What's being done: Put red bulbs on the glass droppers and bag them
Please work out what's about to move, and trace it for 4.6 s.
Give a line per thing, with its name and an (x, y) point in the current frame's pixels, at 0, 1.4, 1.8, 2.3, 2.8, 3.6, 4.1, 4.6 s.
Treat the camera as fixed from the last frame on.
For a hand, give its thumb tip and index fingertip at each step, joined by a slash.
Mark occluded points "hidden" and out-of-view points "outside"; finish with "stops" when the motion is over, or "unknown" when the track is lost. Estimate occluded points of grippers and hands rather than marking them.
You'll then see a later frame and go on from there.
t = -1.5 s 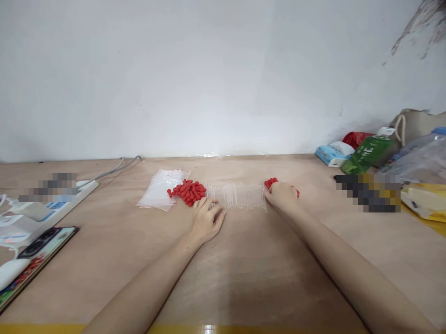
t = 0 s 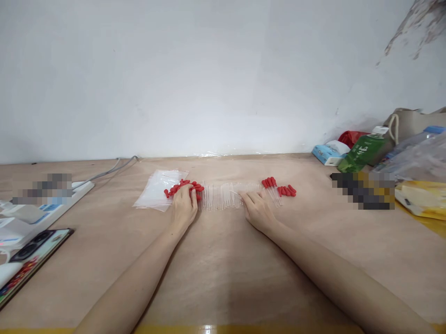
red rubber bulb: hidden (222, 214) (222, 218) (238, 194) (262, 183) stops
clear glass dropper tube: (241, 194) (233, 212) (234, 217) (249, 199) (267, 193) stops
left hand: (194, 191)/(195, 186) (225, 216)/(228, 216) (227, 221)/(230, 219) (219, 211)/(219, 196) (218, 210)/(220, 204) (218, 211)/(220, 207) (206, 201)/(203, 197) (199, 196)/(195, 195)
right hand: (244, 200)/(237, 193) (238, 211)/(235, 213) (237, 215)/(233, 218) (250, 200)/(252, 206) (263, 189)/(264, 192) (270, 206)/(269, 200) (272, 200)/(273, 200) unknown

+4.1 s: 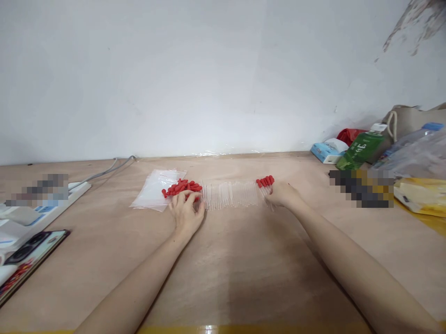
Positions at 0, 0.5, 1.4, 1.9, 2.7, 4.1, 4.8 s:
red rubber bulb: hidden hidden (216, 200) (214, 205) (219, 217) (260, 179) (261, 179)
clear glass dropper tube: hidden hidden (232, 200) (227, 207) (231, 215) (265, 189) hidden
left hand: (204, 201)/(201, 197) (196, 196)/(193, 194) (213, 207)/(214, 202) (217, 209)/(217, 203) (223, 219)/(226, 218) (214, 208)/(214, 205) (197, 196)/(193, 196)

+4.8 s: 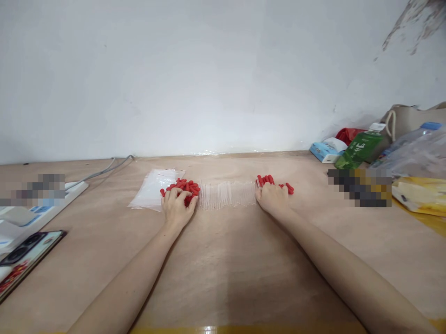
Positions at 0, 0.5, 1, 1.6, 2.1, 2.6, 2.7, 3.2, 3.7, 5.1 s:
red rubber bulb: hidden (182, 194) (211, 199) (210, 205) (214, 213) (216, 216) (216, 214) (263, 171) (262, 177) hidden
clear glass dropper tube: hidden (243, 186) (232, 197) (226, 206) (227, 211) (228, 214) (228, 213) (268, 181) (266, 186) hidden
left hand: (195, 196)/(191, 195) (188, 192)/(186, 194) (208, 205)/(212, 198) (214, 207)/(216, 203) (218, 214)/(221, 212) (220, 218)/(224, 217) (219, 216)/(223, 214) (213, 209)/(214, 198) (199, 202)/(196, 199) (199, 197)/(202, 190)
right hand: (261, 189)/(265, 193) (249, 193)/(247, 194) (242, 200)/(236, 199) (232, 209)/(229, 210) (236, 209)/(231, 212) (234, 212)/(232, 217) (233, 212)/(232, 216) (266, 181)/(268, 188) (262, 185)/(264, 191) (244, 195)/(240, 192)

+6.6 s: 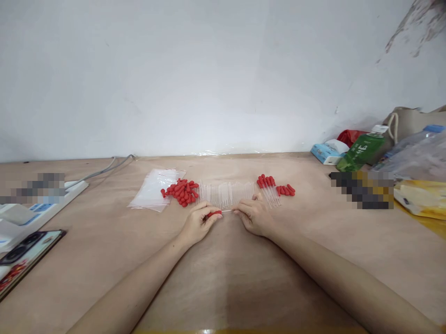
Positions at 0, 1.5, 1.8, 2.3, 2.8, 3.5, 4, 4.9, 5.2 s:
red rubber bulb: (215, 213) (257, 180) stops
clear glass dropper tube: (229, 211) (262, 190) (260, 191) hidden hidden hidden (261, 193) stops
red rubber bulb: hidden hidden hidden hidden hidden (189, 191) (212, 201) (214, 212) (216, 214)
clear glass dropper tube: hidden hidden hidden hidden hidden (253, 187) (231, 199) (228, 211) (230, 212)
left hand: (220, 214)/(222, 214) (212, 208)/(211, 203) (211, 207)/(209, 203) (195, 197)/(187, 194) (188, 203)/(193, 195) (191, 196)/(191, 189) (215, 206)/(210, 203) (219, 213)/(221, 211) (221, 217)/(222, 214)
right hand: (238, 210)/(233, 212) (260, 187)/(259, 188) (258, 188)/(258, 190) (256, 193)/(259, 199) (255, 193)/(258, 199) (254, 190)/(254, 190) (241, 203)/(234, 202) (237, 210)/(231, 213) (237, 211)/(234, 215)

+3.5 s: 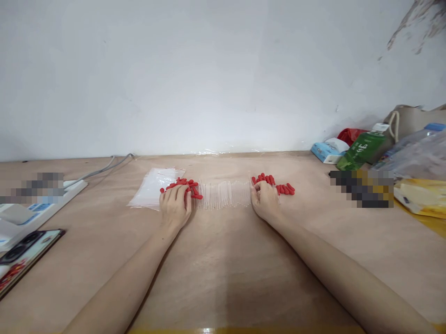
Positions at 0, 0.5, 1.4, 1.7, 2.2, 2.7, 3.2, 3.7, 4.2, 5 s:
red rubber bulb: (188, 190) (211, 201) (214, 211) (216, 213) (214, 212) (256, 178) (256, 178) hidden hidden hidden
clear glass dropper tube: (253, 186) (230, 199) (228, 210) (229, 211) (227, 212) (261, 188) hidden hidden hidden hidden
red rubber bulb: hidden hidden hidden hidden hidden hidden hidden hidden (192, 199) (210, 206)
clear glass dropper tube: hidden hidden hidden hidden hidden hidden hidden hidden (246, 188) (226, 207)
left hand: (190, 195)/(190, 188) (214, 205)/(209, 203) (219, 212)/(220, 210) (221, 216)/(222, 214) (219, 214)/(221, 210) (215, 211)/(217, 205) (206, 203)/(204, 200) (193, 205)/(187, 204) (193, 205)/(190, 206) (212, 210)/(214, 208)
right hand: (253, 189)/(253, 189) (240, 202)/(234, 201) (236, 209)/(231, 212) (236, 210)/(233, 214) (232, 213)/(231, 216) (262, 187)/(266, 196) (257, 188)/(266, 198) (257, 193)/(260, 198) (250, 192)/(250, 192) (233, 210)/(226, 208)

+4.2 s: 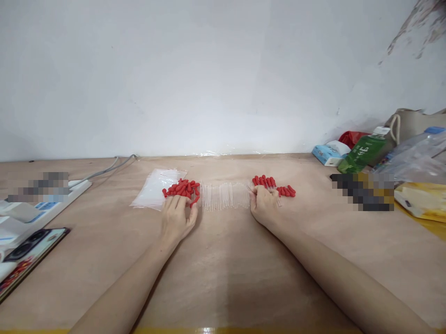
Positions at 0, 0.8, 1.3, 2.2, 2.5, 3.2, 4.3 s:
red rubber bulb: (194, 199) (212, 207) (214, 216) (245, 176) (261, 177) stops
clear glass dropper tube: (247, 189) (227, 208) (227, 215) (253, 187) (266, 188) (266, 187) hidden
left hand: (195, 206)/(192, 207) (213, 211)/(215, 209) (217, 216)/(221, 217) (210, 210)/(210, 200) (206, 207)/(205, 200) (197, 201)/(193, 197) (201, 195)/(201, 189)
right hand: (252, 194)/(251, 193) (234, 211)/(227, 209) (235, 214)/(225, 214) (254, 189)/(253, 194) (267, 186)/(268, 191) (260, 188)/(263, 191) (252, 194)/(253, 196)

